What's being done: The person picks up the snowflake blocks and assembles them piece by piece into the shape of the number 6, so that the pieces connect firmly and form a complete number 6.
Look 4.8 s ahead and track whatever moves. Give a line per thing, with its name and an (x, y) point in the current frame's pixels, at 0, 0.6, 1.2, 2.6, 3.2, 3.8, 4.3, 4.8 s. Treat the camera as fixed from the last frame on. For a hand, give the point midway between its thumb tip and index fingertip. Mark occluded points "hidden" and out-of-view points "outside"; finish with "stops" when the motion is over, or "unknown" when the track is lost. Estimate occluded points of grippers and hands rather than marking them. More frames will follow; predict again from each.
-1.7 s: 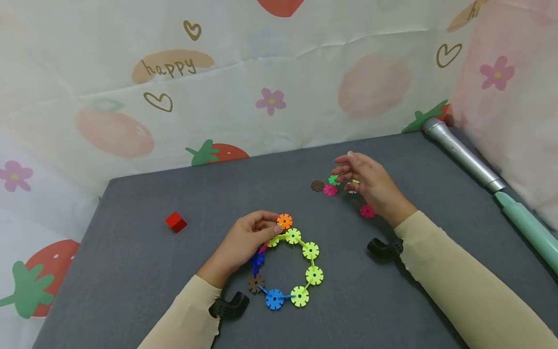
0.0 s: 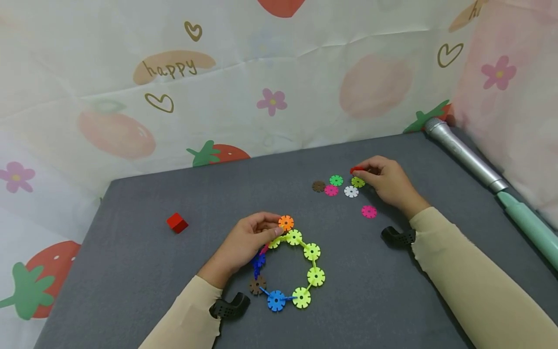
red snowflake block: (357, 170) (317, 198) (302, 220) (303, 224) (298, 218) stops
right hand: (345, 174) (315, 200) (301, 219) (299, 222) (309, 189) (346, 154) (362, 152) (348, 178)

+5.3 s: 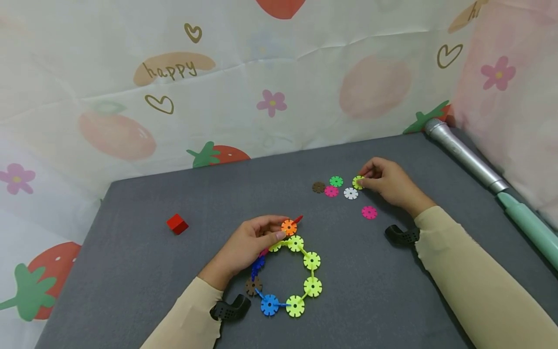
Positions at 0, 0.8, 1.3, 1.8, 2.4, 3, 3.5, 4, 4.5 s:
lime yellow snowflake block: (358, 182) (321, 201) (310, 213) (307, 215) stops
right hand: (350, 179) (317, 196) (306, 206) (304, 207) (305, 204) (303, 206) stops

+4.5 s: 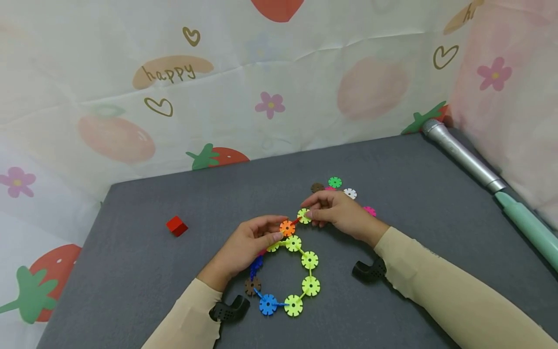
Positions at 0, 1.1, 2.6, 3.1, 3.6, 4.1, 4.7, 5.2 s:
ring-shaped snowflake block assembly: (293, 243) (293, 244) (280, 253) stops
red snowflake block: (296, 222) (296, 221) (273, 233) (266, 237) stops
lime yellow snowflake block: (304, 215) (304, 214) (278, 225) (266, 227) stops
pink snowflake block: (370, 211) (370, 211) (370, 211) (370, 211) (368, 214) (364, 210) (310, 213) (282, 205)
left hand: (282, 223) (282, 223) (269, 234) (267, 239) (256, 225) (262, 221) stops
right hand: (299, 208) (303, 209) (339, 179) (358, 197) (359, 210) (355, 207) (304, 204) (278, 199)

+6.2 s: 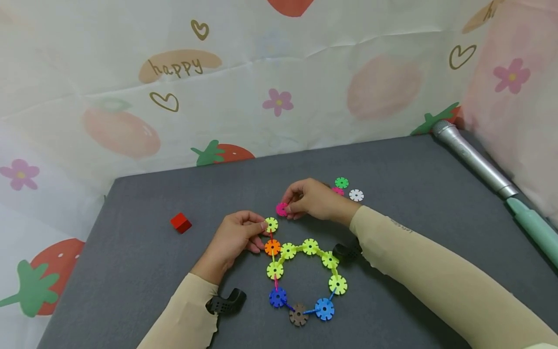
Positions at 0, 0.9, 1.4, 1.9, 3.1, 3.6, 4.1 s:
right hand: (280, 206) (277, 210) (277, 211) (275, 214) (304, 169) (328, 164) (336, 173)

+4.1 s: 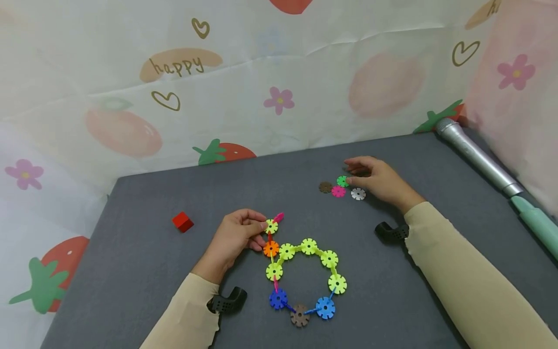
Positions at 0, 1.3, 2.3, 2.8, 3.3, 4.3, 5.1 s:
green snowflake block: (343, 181) (320, 190) (289, 210) (289, 212) (288, 216) (284, 215) (282, 217)
right hand: (338, 172) (315, 187) (291, 207) (290, 209) (289, 212) (288, 206) (335, 176)

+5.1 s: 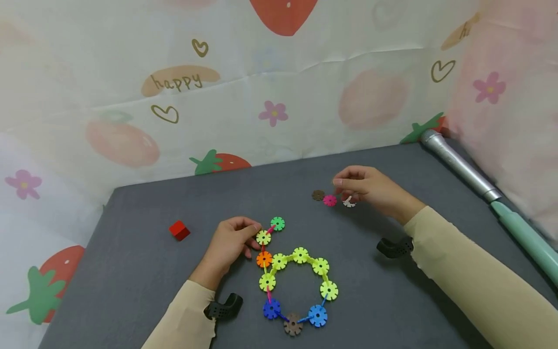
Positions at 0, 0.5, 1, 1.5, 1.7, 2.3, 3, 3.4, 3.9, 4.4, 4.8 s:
white snowflake block: (349, 202) (349, 202) (349, 200) (344, 201) (334, 204) (299, 219) (288, 224) stops
left hand: (260, 224) (261, 223) (261, 222) (265, 215) (269, 214) stops
right hand: (327, 184) (344, 180) (341, 197) (337, 198) (329, 201) (299, 218) (289, 223) (287, 223) stops

